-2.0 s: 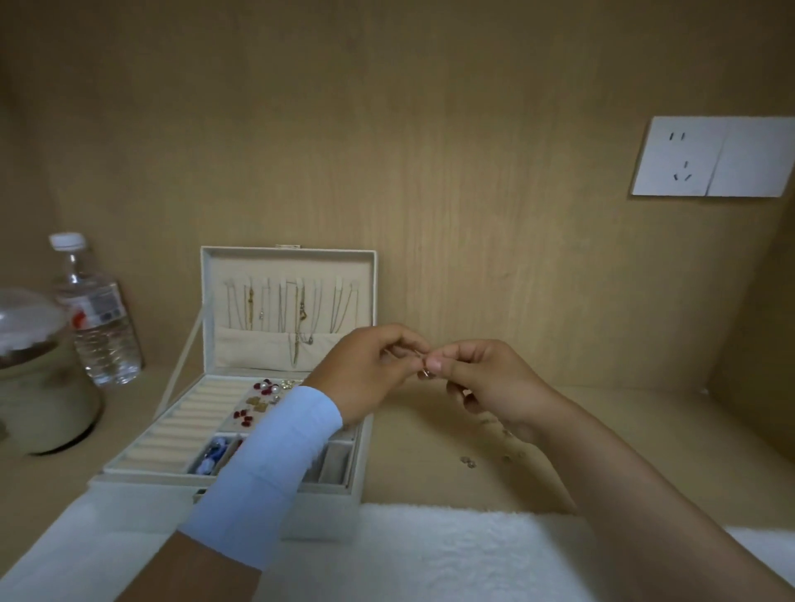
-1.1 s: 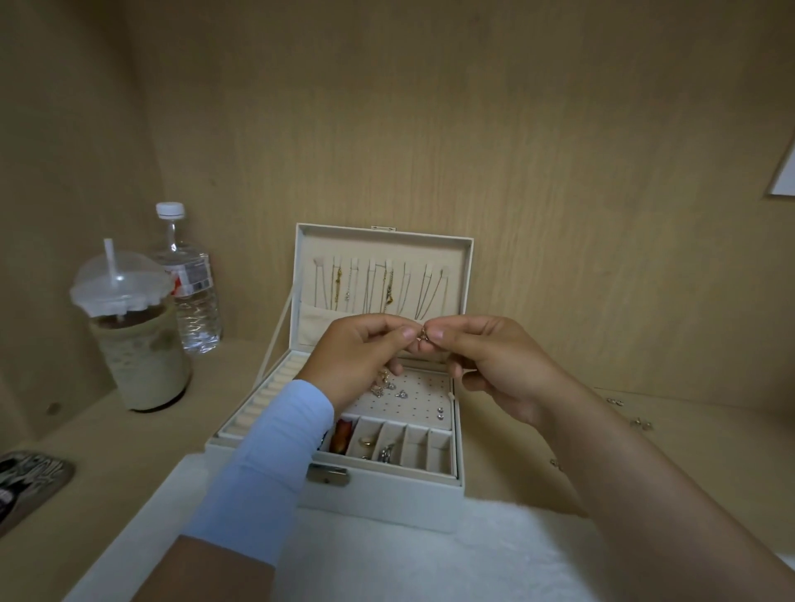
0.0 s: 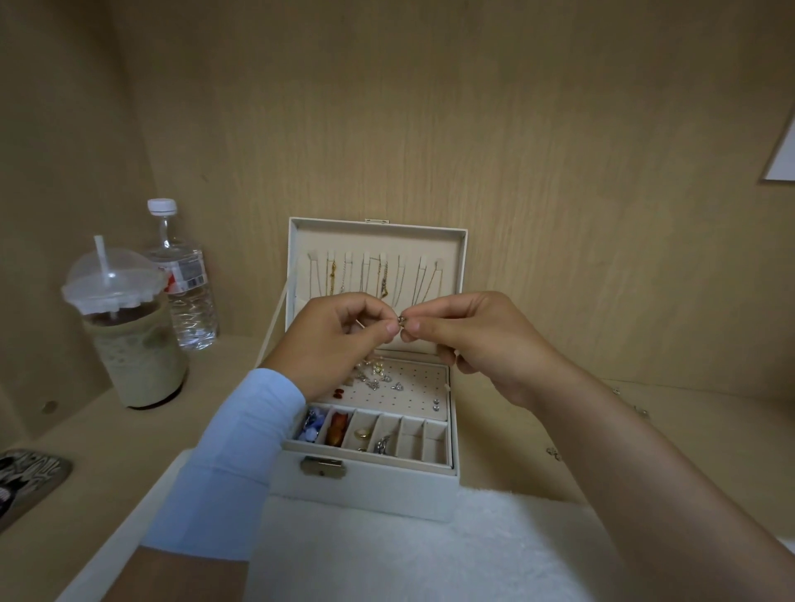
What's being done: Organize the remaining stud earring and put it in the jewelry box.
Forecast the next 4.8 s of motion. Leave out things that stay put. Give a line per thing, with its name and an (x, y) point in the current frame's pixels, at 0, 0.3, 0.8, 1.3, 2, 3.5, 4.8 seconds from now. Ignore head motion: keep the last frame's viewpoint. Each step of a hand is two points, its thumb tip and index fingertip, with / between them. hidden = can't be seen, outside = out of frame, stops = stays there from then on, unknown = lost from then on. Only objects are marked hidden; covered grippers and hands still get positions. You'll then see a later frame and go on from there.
silver heart stud earring: (401, 323) (401, 317) (412, 370) (416, 377) (421, 387) stops
left hand: (394, 325)/(398, 325) (393, 323)/(402, 323) (381, 308)/(388, 309) (394, 310)/(394, 312) (404, 313)/(410, 315) (466, 353)/(471, 353) (547, 395)/(550, 387)
right hand: (409, 324)/(404, 320) (402, 326)/(402, 315) (411, 374)/(410, 371) (410, 384)/(410, 377) (408, 327)/(411, 314) (498, 352)/(497, 361) (555, 396)/(552, 402)

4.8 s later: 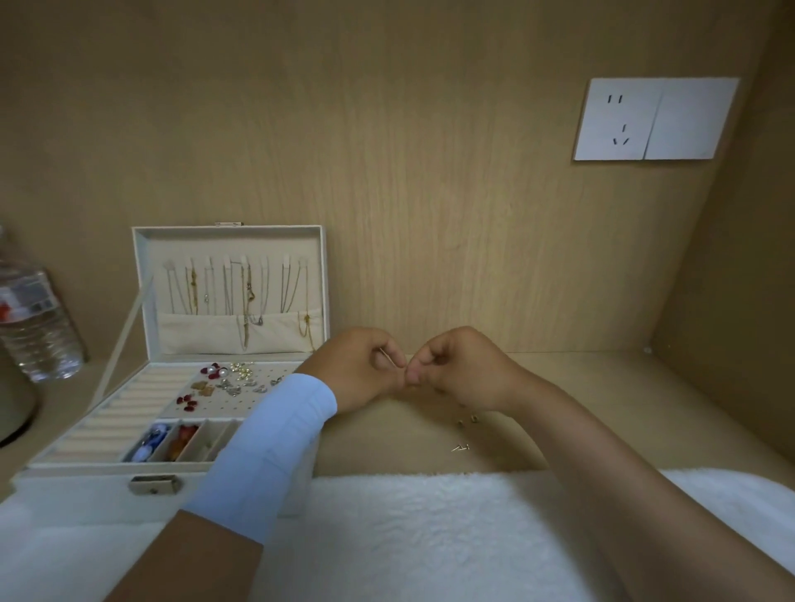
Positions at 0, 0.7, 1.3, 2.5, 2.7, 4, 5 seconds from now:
small silver stud earring: hidden hidden (209, 325) (289, 332) (305, 361) hidden hidden
small silver stud earring: hidden hidden hidden hidden hidden (291, 314) (296, 367)
left hand: (403, 377)/(405, 368) (238, 326)/(243, 316) (197, 332)/(207, 321) (278, 322)/(283, 322) (281, 335)/(280, 336) (285, 313)/(295, 318) (287, 362)/(290, 369)
right hand: (412, 376)/(407, 382) (235, 312)/(240, 320) (212, 329)/(210, 312) (293, 338)/(291, 335) (305, 362)/(310, 359) (283, 324)/(285, 309) (301, 372)/(302, 370)

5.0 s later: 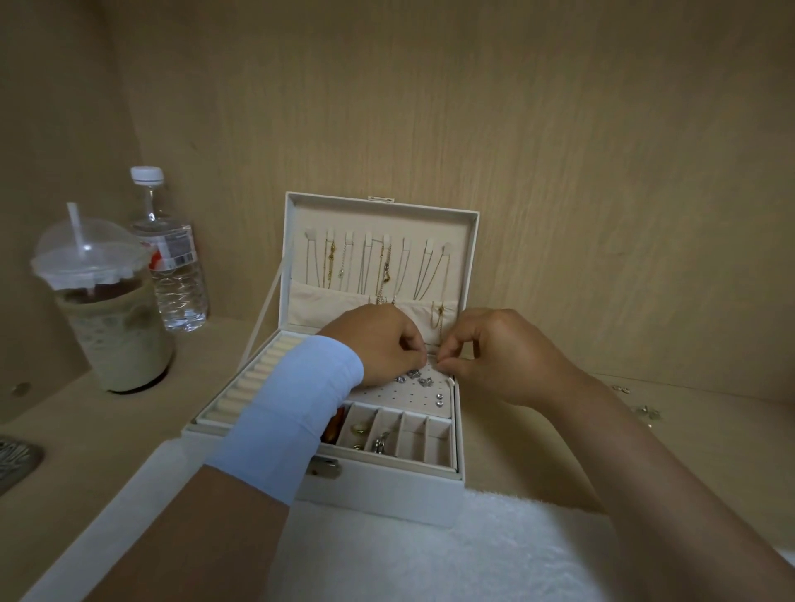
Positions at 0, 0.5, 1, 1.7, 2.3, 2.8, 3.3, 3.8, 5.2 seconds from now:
tiny crystal stud earring: hidden hidden hidden hidden hidden (562, 324) (444, 320) (367, 293) (403, 342)
left hand: (424, 354)/(425, 362) (436, 359)/(442, 363) (461, 338)/(463, 347) (634, 382)/(630, 384) (621, 374)/(614, 382) (572, 332)/(565, 325) (432, 327)/(443, 324) (363, 304)/(375, 309) (369, 321)/(381, 314)
right hand: (437, 368)/(441, 366) (455, 354)/(441, 364) (551, 312)/(532, 313) (626, 386)/(620, 382) (637, 378)/(638, 387) (569, 330)/(562, 320) (443, 326)/(447, 317) (364, 299)/(369, 286) (408, 344)/(403, 345)

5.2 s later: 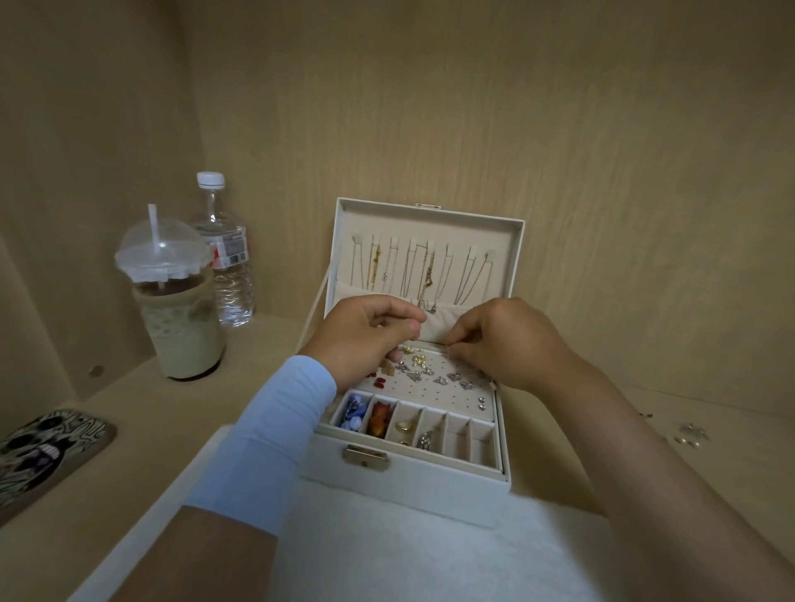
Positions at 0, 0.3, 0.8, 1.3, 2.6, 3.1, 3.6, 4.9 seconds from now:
tiny crystal stud earring: hidden hidden hidden (458, 313) (469, 359) hidden hidden hidden
left hand: (415, 323)/(428, 316) (422, 325)/(433, 318) (431, 330)/(436, 321) (460, 309)/(453, 308) (449, 360)/(463, 364) (616, 365)/(619, 367) (645, 409)/(635, 408) (467, 363)/(482, 356)
right hand: (449, 348)/(444, 348) (466, 357)/(459, 354) (465, 361)/(464, 366) (462, 325)/(455, 307) (468, 348)/(477, 367) (651, 375)/(647, 378) (653, 418)/(635, 411) (508, 356)/(501, 357)

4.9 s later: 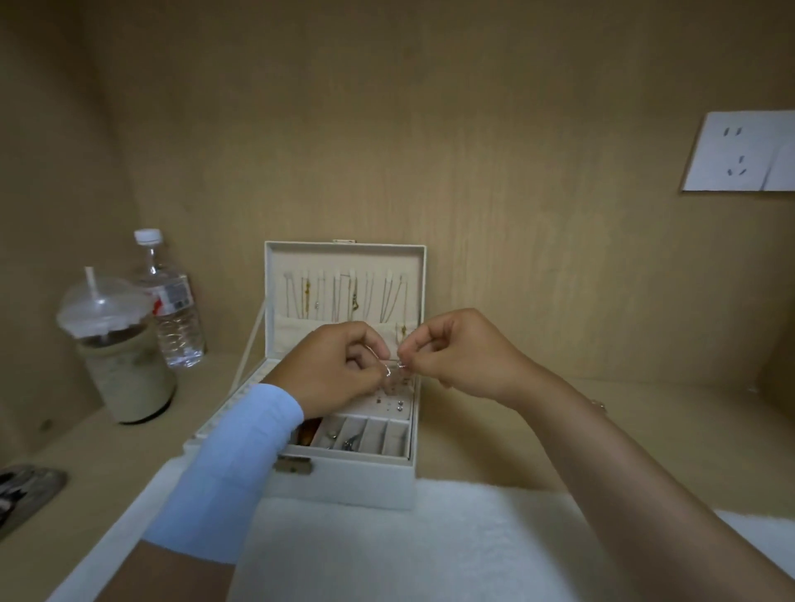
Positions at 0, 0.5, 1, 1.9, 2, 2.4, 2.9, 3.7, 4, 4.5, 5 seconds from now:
small silver hoop earring: (402, 366) (375, 449) stops
small silver hoop earring: (386, 371) (368, 388) (371, 396) (376, 436) stops
tiny round stud earring: hidden hidden hidden hidden hidden hidden hidden hidden (349, 338) (370, 331) (402, 390)
left hand: (377, 372)/(388, 364) (361, 384)/(366, 379) (367, 389)/(371, 386) (517, 393)/(518, 394) (522, 399)/(525, 399) (526, 401)/(529, 407) (506, 385)/(510, 395) (366, 343)/(371, 343) (351, 343)/(356, 340) (370, 338)/(379, 340) (376, 345)/(377, 345)
right hand: (410, 362)/(403, 363) (369, 436)/(368, 427) (374, 401)/(376, 396) (547, 397)/(540, 399) (556, 402)/(541, 398) (532, 408)/(524, 405) (528, 385)/(530, 393) (382, 336)/(372, 315) (358, 339)/(348, 319) (380, 336)/(376, 326) (400, 382)/(403, 381)

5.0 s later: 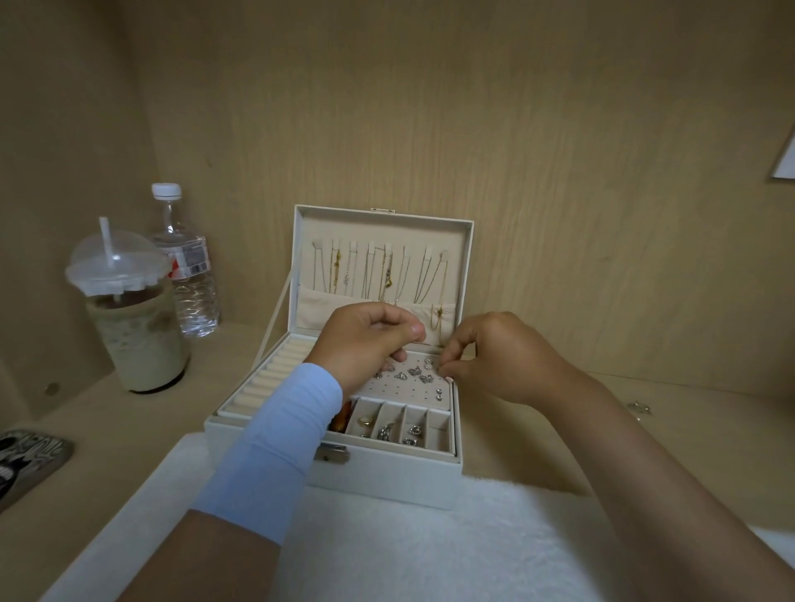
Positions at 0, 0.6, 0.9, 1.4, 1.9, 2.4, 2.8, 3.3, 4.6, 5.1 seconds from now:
tiny round stud earring: hidden hidden hidden (432, 310) (430, 311) (439, 374) (438, 379) hidden hidden hidden
left hand: (418, 327)/(420, 327) (415, 324)/(419, 324) (418, 324)/(421, 325) (426, 310)/(433, 311) (420, 316)/(430, 317) (434, 367)/(440, 364) (428, 373)/(434, 369) (433, 378)/(440, 373) (597, 422)/(593, 420) (579, 381)/(576, 382)
right hand: (439, 369)/(443, 368) (435, 368)/(440, 373) (437, 375)/(437, 377) (427, 325)/(430, 306) (433, 322)/(432, 312) (440, 378)/(441, 376) (438, 377)/(443, 383) (437, 373)/(444, 378) (608, 420)/(601, 414) (588, 379)/(589, 384)

